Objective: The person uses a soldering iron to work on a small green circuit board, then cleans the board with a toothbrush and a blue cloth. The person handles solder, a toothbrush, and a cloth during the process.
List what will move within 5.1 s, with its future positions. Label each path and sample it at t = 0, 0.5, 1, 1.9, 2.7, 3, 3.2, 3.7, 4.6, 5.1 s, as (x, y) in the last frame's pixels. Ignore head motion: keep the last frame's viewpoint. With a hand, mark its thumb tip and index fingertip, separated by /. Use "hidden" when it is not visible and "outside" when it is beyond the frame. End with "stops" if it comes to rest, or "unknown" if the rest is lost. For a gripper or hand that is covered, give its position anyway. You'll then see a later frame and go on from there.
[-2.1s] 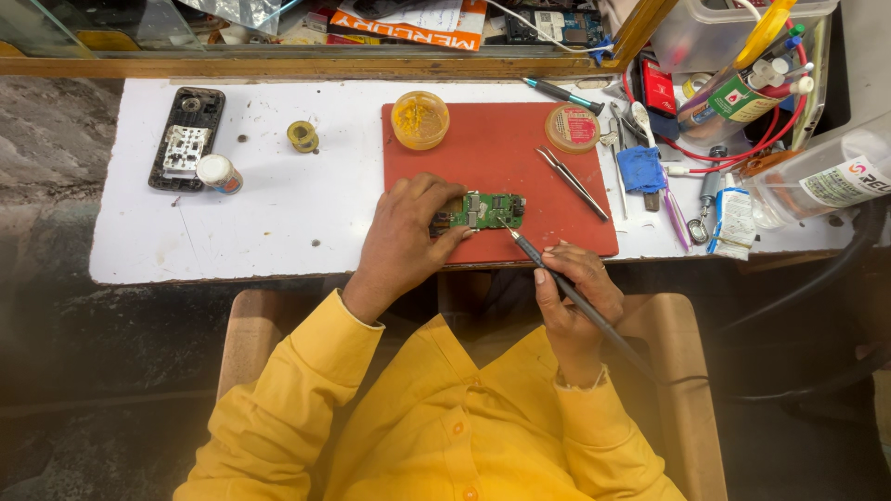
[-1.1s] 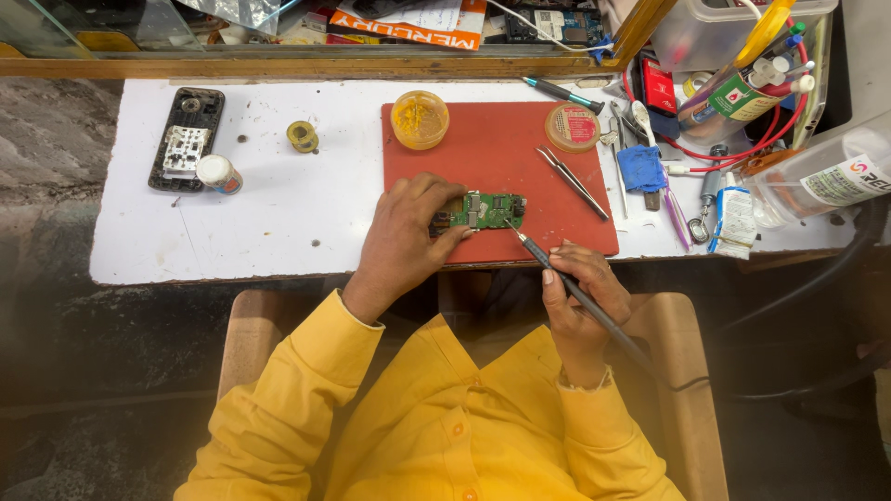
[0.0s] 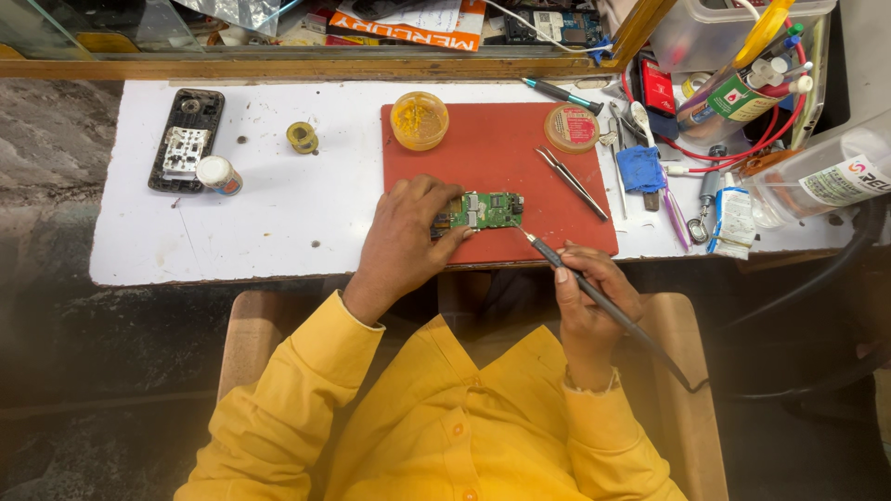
black soldering iron: (593, 292) (629, 288) (641, 307) (705, 307) (595, 284) (592, 283) (591, 283) (592, 284) (578, 289) (572, 290)
right hand: (562, 264)/(568, 258) (604, 259)/(611, 251) (619, 279)/(624, 272) (682, 276)/(684, 277) (559, 257)/(564, 247) (556, 255)/(560, 245) (555, 254)/(559, 245) (554, 256)/(558, 247) (550, 261)/(557, 252) (544, 264)/(549, 255)

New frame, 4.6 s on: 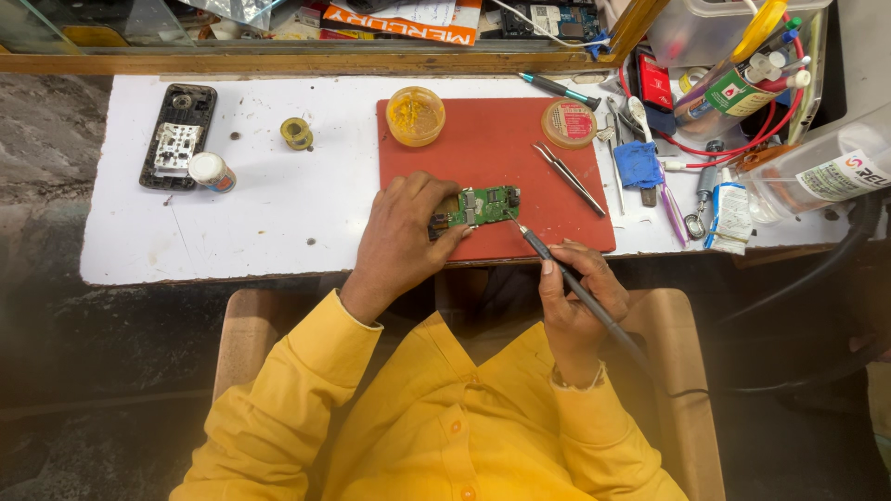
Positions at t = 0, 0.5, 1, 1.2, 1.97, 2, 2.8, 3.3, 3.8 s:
black soldering iron: (576, 288) (570, 289) (570, 290) (573, 289) (575, 290) (575, 290) (572, 288) (646, 295) hidden
right hand: (547, 260)/(555, 250) (542, 263)/(547, 254) (543, 263)/(549, 254) (546, 261)/(551, 253) (547, 265)/(551, 257) (547, 265)/(552, 257) (540, 261)/(546, 253) (625, 270)/(640, 263) outside

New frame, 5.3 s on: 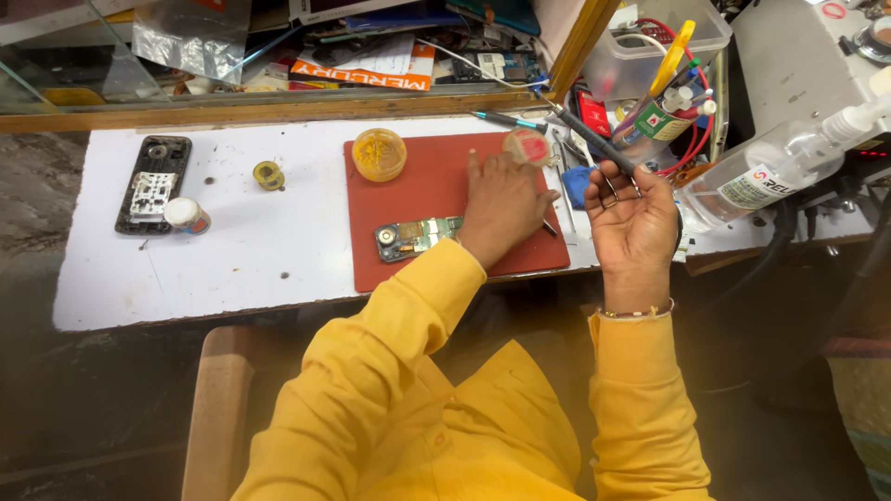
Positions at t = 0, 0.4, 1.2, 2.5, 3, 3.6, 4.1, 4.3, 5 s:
black soldering iron: (596, 141) (542, 164) (508, 186) stops
white and purple toothbrush: hidden hidden (599, 211) hidden outside outside outside outside (666, 292)
metal tweezers: (529, 206) (522, 200) (511, 210) stops
left hand: (557, 196)/(527, 173) (536, 225)/(525, 207) (429, 258)/(418, 225) (416, 253)/(414, 231) stops
right hand: (643, 171)/(626, 164) (581, 172)/(555, 169) (603, 176)/(603, 171) outside (886, 95)/outside (870, 100)/(875, 105) outside (890, 105)/outside (840, 149)/(841, 138)

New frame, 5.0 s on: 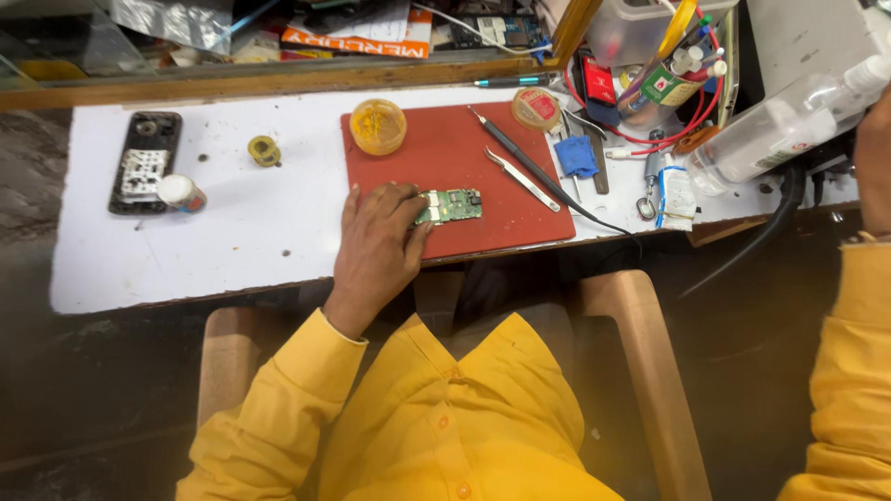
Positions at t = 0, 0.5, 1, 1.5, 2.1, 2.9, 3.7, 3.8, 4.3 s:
white and purple toothbrush: (682, 262) (532, 368) (500, 268) (480, 252) (476, 245) (491, 250) (499, 254) (478, 244) (476, 259)
left hand: (429, 227)/(425, 203) (435, 232)/(431, 212) (434, 235)/(438, 215) stops
right hand: (865, 110)/(866, 98) (535, 341)/(521, 329) (517, 309)/(512, 273) (492, 301)/(488, 252) (489, 292)/(488, 244) (499, 296)/(496, 250) (507, 296)/(500, 252) (493, 291)/(490, 243) (492, 300)/(486, 253)

